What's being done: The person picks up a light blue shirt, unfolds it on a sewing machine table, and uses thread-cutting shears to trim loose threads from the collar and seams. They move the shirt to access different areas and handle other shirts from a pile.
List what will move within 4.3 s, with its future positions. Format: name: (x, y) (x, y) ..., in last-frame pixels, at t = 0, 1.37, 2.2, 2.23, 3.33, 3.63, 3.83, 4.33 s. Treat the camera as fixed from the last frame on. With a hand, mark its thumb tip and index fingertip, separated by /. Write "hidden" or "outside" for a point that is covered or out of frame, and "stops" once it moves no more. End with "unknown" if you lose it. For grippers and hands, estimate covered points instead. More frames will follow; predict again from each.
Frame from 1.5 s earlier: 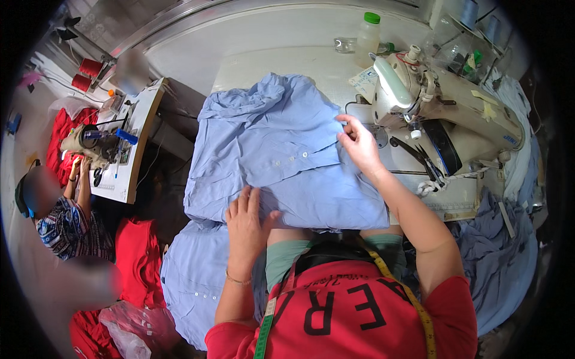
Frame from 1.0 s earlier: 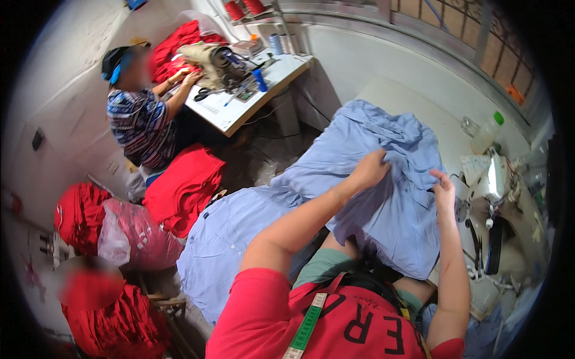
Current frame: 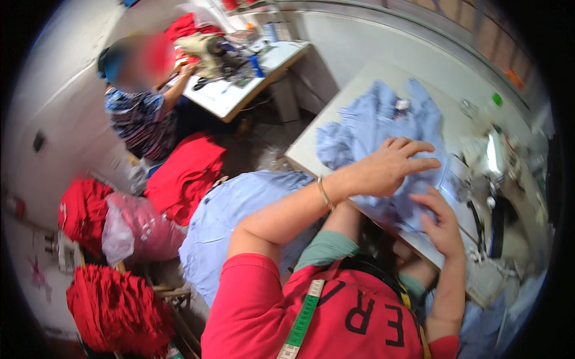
light blue shirt: (388, 144) (398, 146) (400, 150) (400, 149) (400, 151) (409, 155) (409, 154) (394, 166)
left hand: (404, 186)/(423, 172) (390, 172)/(397, 164) (404, 197)/(407, 189) (403, 195)/(406, 188) (395, 199)/(394, 191) (396, 195)/(396, 189) (400, 198)/(401, 191) (431, 219)/(429, 217)
right hand: (423, 220)/(414, 199) (400, 208)/(405, 183) (438, 214)/(440, 207) (438, 215)/(440, 209) (445, 212)/(448, 206) (440, 214)/(444, 206) (441, 215)/(447, 204) (465, 219)/(469, 209)

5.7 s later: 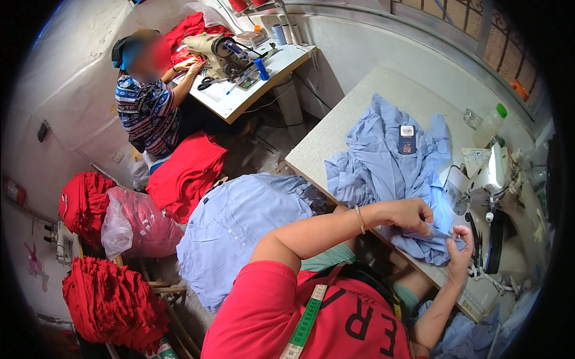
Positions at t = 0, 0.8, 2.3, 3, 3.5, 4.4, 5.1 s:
light blue shirt: (395, 175) (410, 168) (404, 163) stops
black thread snips with white cord: (477, 249) (477, 249) (427, 238) (427, 237) (424, 233) (425, 239) (426, 237)
left hand: (428, 235)/(427, 233) (424, 225)/(422, 219) (418, 216)/(421, 221) stops
right hand: (448, 241)/(454, 229) (458, 264)/(463, 254) (421, 243)/(428, 233) stops

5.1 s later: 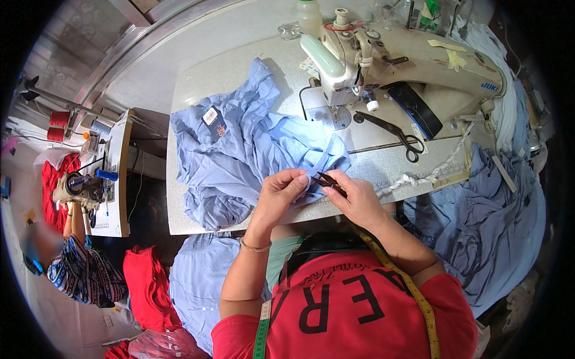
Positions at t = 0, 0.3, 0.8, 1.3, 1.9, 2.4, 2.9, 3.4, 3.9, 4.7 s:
black thread snips with white cord: (330, 183) (328, 184) (325, 183) (376, 170) (334, 185) (330, 192) (330, 192) (328, 192) (326, 193) (381, 142)
right hand: (325, 191)/(327, 178) (322, 193)/(318, 181) (319, 191)/(315, 184) (378, 160)/(364, 160) (329, 195)/(325, 187) (327, 200)/(325, 189) (327, 200)/(326, 189) (327, 199)/(327, 187) (325, 199)/(323, 186) (320, 192)/(319, 181)

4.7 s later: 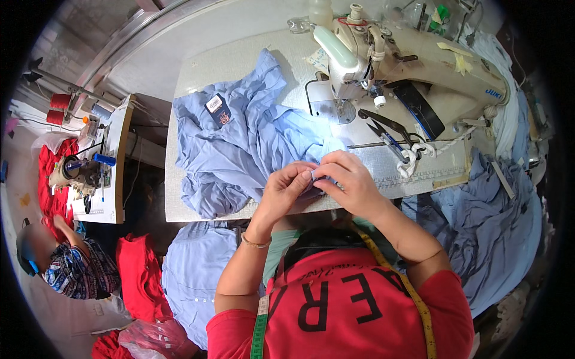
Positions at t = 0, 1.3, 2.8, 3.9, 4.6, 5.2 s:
black thread snips with white cord: (386, 138) (386, 138) (386, 138) (386, 138) (382, 130) (347, 172)
left hand: (309, 174)/(317, 175) (307, 176)/(313, 176) (309, 177)/(312, 176) (320, 200)/(318, 194) (314, 179)/(318, 185) (315, 176)/(321, 182)
right hand: (322, 184)/(323, 173) (318, 183)/(318, 173) (321, 179)/(324, 177) (329, 180)/(328, 177) (371, 145)/(369, 132) (352, 178)/(344, 165)

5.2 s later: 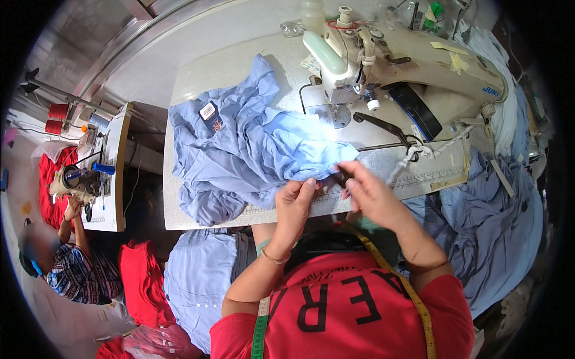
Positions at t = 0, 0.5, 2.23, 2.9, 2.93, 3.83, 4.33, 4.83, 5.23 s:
black thread snips with white cord: (342, 178) (330, 183) (328, 187) (391, 148) (388, 148) stops
left hand: (311, 181)/(317, 187) (312, 181)/(318, 186) (316, 189)/(318, 182) (314, 184)/(320, 182) (314, 184)/(320, 182) (298, 176)/(305, 180) (289, 178)/(298, 177) (304, 166)/(303, 166) (300, 166)/(306, 168)
right hand: (348, 182)/(340, 169) (329, 193)/(329, 174) (323, 194)/(327, 187) (373, 151)/(373, 141) (373, 151)/(373, 139) (325, 180)/(323, 175) (313, 177)/(313, 167) (327, 166)/(324, 161) (326, 164)/(323, 156)

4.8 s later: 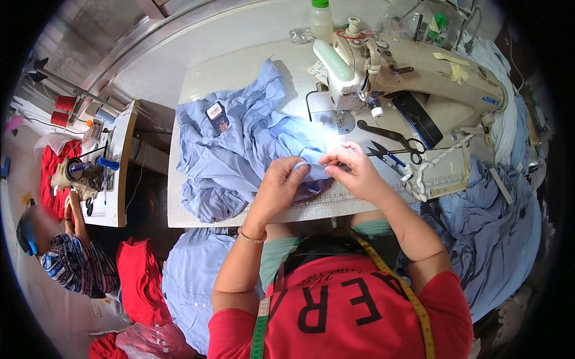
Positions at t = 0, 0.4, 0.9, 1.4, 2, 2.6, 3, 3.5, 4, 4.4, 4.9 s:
light blue shirt: (252, 144) (250, 143) (249, 143) (249, 143) (241, 149) (240, 148) (239, 150) (238, 152) (241, 155) (244, 146) (250, 147)
left hand: (307, 170)/(306, 170) (303, 169)/(308, 172) (302, 171)/(308, 173) (302, 169)/(306, 171) (308, 169)/(310, 168) (329, 177)/(326, 169) (331, 174)/(329, 168) (332, 172)/(331, 173) (321, 177)/(322, 175) (301, 181)/(302, 178) (335, 226)/(334, 211)
right hand: (329, 170)/(326, 165) (329, 168)/(325, 160) (314, 175)/(318, 170) (323, 168)/(328, 162) (333, 161)/(335, 164) (345, 164)/(346, 160) (343, 170)/(344, 165) (349, 174)/(352, 176) (340, 179)/(336, 158) (320, 186)/(315, 176) (333, 184)/(332, 180)

